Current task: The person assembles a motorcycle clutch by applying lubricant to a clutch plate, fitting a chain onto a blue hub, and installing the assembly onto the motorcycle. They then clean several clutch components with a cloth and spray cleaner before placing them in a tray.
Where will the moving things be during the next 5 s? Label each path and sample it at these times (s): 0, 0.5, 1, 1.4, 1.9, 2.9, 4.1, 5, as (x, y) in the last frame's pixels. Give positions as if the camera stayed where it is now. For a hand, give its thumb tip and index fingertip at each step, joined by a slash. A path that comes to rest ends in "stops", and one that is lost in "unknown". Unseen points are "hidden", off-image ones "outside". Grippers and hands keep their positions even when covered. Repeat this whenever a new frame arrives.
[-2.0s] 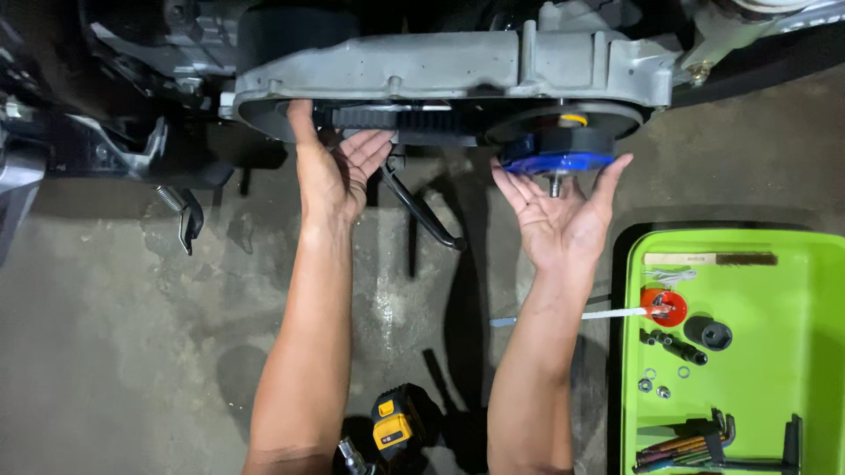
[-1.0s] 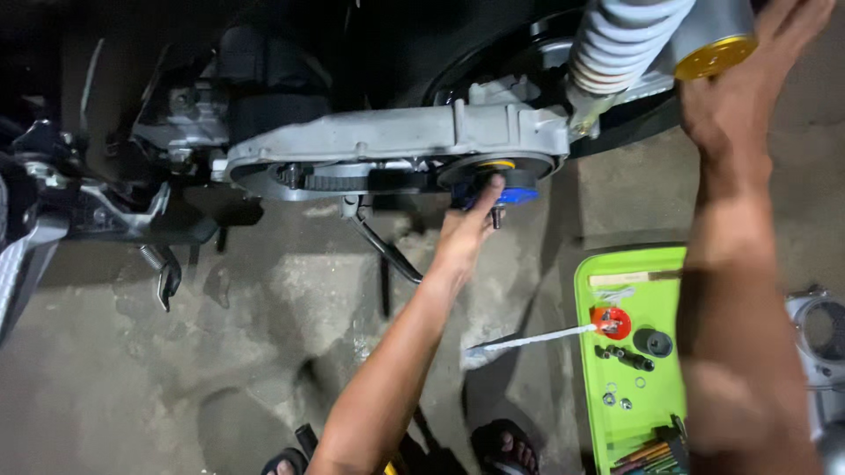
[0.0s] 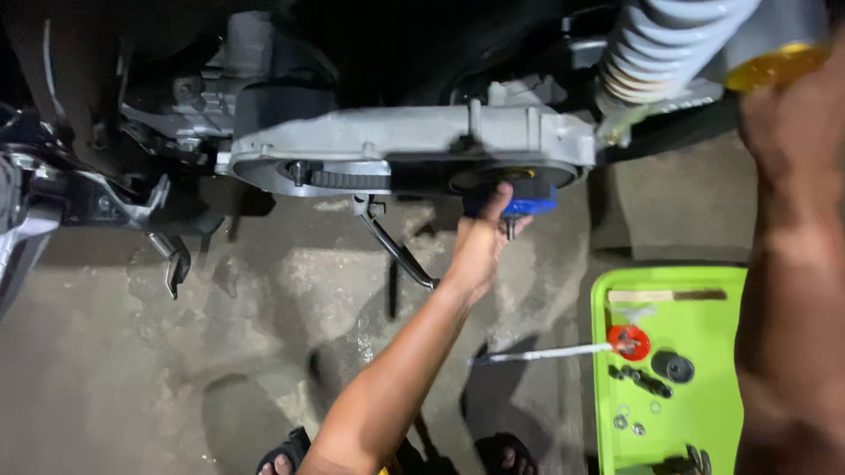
blue clutch assembly: (515, 193) (511, 194) (498, 197) stops
black toothed drive belt: (370, 181) (370, 181) (370, 181) (378, 185) (376, 179) (394, 185) (406, 181) (410, 183)
left hand: (502, 193)/(514, 184) (492, 189)/(525, 189) (490, 197)/(516, 202) (324, 178)/(324, 192) (301, 164)/(300, 164) (303, 170)/(310, 169) (304, 159)/(325, 165) (305, 156)/(323, 158)
right hand: (786, 92)/(829, 53) (650, 213)/(659, 204) (554, 194)/(524, 196) (526, 186)/(516, 187) (559, 206)/(529, 191) (349, 179)/(354, 142) (349, 206)/(345, 163) (355, 168)/(337, 144)

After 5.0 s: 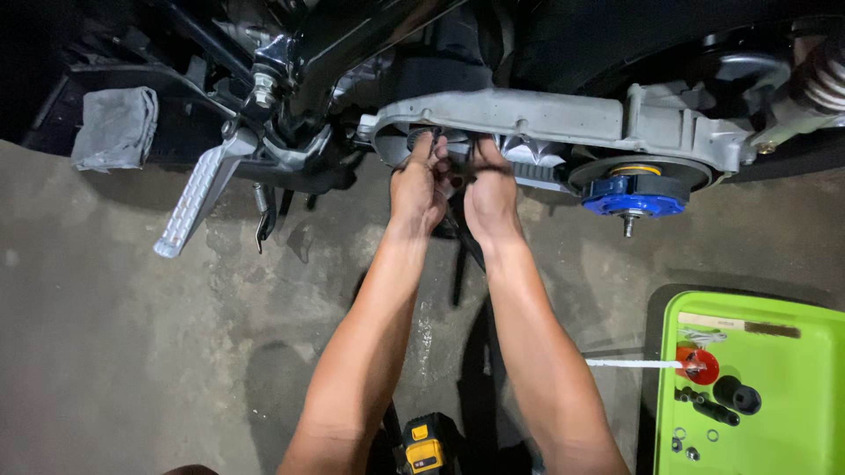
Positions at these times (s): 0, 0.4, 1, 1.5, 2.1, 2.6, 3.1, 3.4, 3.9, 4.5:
black toothed drive belt: (526, 172) (514, 169) (519, 173) (528, 171) (530, 173) (528, 175) (488, 167) (488, 167) (488, 167) hidden
left hand: (426, 133)/(439, 138) (427, 134)/(434, 135) (428, 137)/(435, 139) (431, 139)/(435, 143) (431, 133)/(435, 141) (432, 135)/(438, 144) (421, 195)/(423, 216) (422, 279)/(425, 307) outside unknown
right hand: (477, 149)/(462, 125) (449, 171)/(451, 129) (457, 181)/(462, 128) (473, 179)/(487, 125) (484, 163)/(493, 131) (481, 188)/(483, 138) (492, 223)/(477, 197) (469, 266)/(453, 259) outside unknown

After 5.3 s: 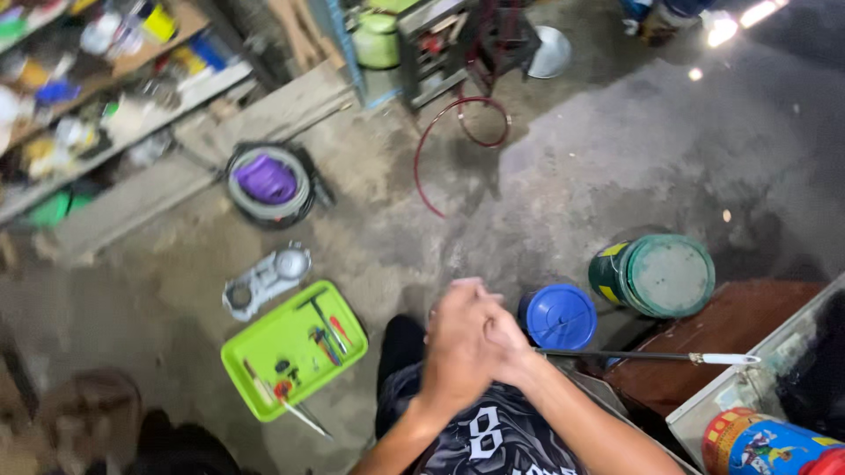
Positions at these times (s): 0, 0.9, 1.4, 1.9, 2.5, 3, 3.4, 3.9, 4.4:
left hand: (496, 341)/(490, 313) outside outside outside outside outside outside outside outside
right hand: (485, 288)/(444, 307) (664, 116)/(659, 116) outside outside outside outside outside outside outside

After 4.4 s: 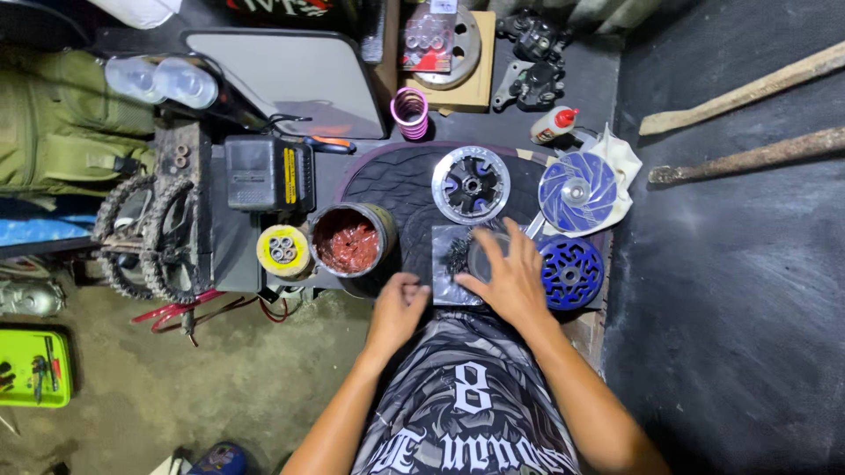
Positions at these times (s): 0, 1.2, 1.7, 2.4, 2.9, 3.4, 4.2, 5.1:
round gray plastic lid: (491, 257) (360, 237) outside (637, 12) (642, 18) stops
cylindrical grease can: (354, 240) (355, 260) (614, 31) (614, 37) (608, 44) stops
black-and-white speckled cloth: (462, 255) (462, 255) (462, 255) (520, 230) (430, 175) (339, 237) stops
clear plastic bag: (450, 274) (450, 274) (450, 274) (450, 274) (450, 274) (450, 274) (424, 263) (356, 253)
silver variator pulley: (471, 185) (471, 185) (471, 185) (471, 185) (471, 185) (467, 182) (472, 326) (450, 237)
left hand: (427, 288)/(415, 279) (390, 278)/(344, 215) (605, 84)/outside (595, 82)/outside (428, 161)/(431, 151) (407, 281)/(413, 278) (393, 274)/(387, 271) (339, 288)/(357, 287)
right hand: (463, 280)/(478, 232) (387, 259)/(404, 203) (489, 287)/(498, 269) (482, 266)/(479, 243) (406, 217)/(413, 189) (439, 212)/(480, 150) (434, 348)/(503, 306) (341, 331)/(356, 279)

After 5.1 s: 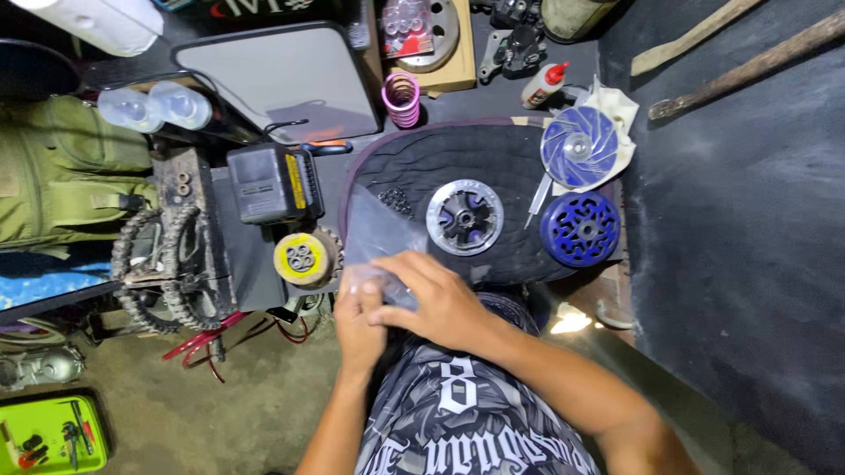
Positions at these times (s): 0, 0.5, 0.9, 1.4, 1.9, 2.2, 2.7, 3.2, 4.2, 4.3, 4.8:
clear plastic bag: (380, 240) (450, 282) (463, 278) (431, 225) (409, 236) (414, 237) (417, 248) (451, 229) (429, 265) (429, 261) (438, 223)
silver variator pulley: (465, 218) (465, 218) (465, 218) (465, 218) (465, 218) (465, 218) (467, 220) (513, 202) (472, 216) (467, 211) (449, 195)
left hand: (368, 280)/(384, 277) (478, 348)/(413, 252) (462, 309)/(413, 237) (449, 270)/(394, 208) (434, 267)/(386, 209) (432, 263)/(375, 216) (432, 267)/(375, 222) (449, 265)/(414, 202) (458, 221)/(459, 223) (458, 215)/(460, 215) (442, 186)/(446, 176)
right hand: (381, 318)/(386, 265) (447, 270)/(448, 271) (464, 249)/(465, 244) (444, 200)/(446, 194) (424, 226)/(428, 201) (480, 178)/(477, 171) (464, 226)/(481, 190) (518, 208)/(529, 181) (484, 211)/(485, 185) (489, 191)/(484, 180) (482, 198)/(484, 172)

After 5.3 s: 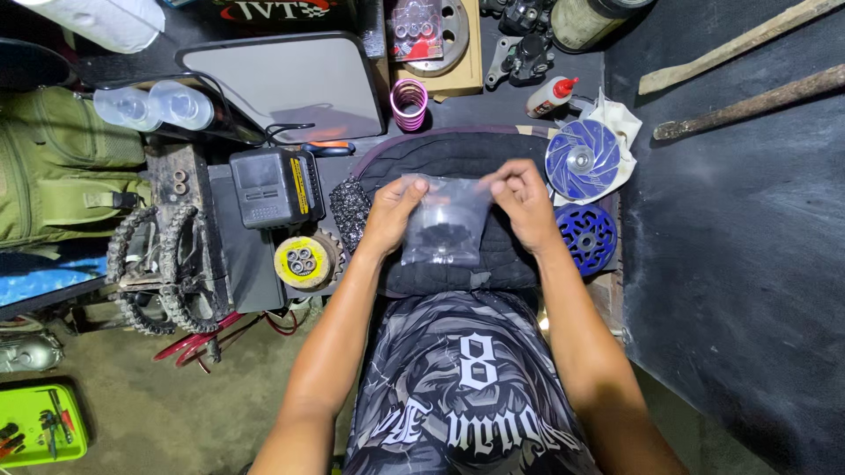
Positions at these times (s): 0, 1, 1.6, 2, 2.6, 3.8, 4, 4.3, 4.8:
clear plastic bag: (446, 222) (448, 220) (478, 198) (481, 180) (450, 206) stops
silver variator pulley: (446, 230) (443, 220) (471, 200) (480, 181) (457, 202) stops
black and yellow cardboard box: (271, 13) (271, 13) (271, 13) (271, 13) outside (417, 265) (410, 271) (402, 276) (391, 300)
yellow finned pulley plate: hidden hidden hidden hidden outside hidden hidden hidden (507, 229)
left hand: (421, 185)/(434, 188) (422, 229)/(430, 213) (455, 201)/(448, 165) (481, 201)/(467, 162) (354, 164)/(339, 138) (368, 253)/(390, 236) (358, 264)/(378, 246) (353, 271)/(367, 250) (302, 292)/(340, 264)
right hand: (492, 190)/(495, 171) (441, 280)/(428, 223) (491, 193)/(479, 186) (486, 173)/(506, 149) outside (448, 277)/(445, 267) (432, 278)/(439, 267) (429, 290)/(433, 279) (559, 214)/(566, 215)

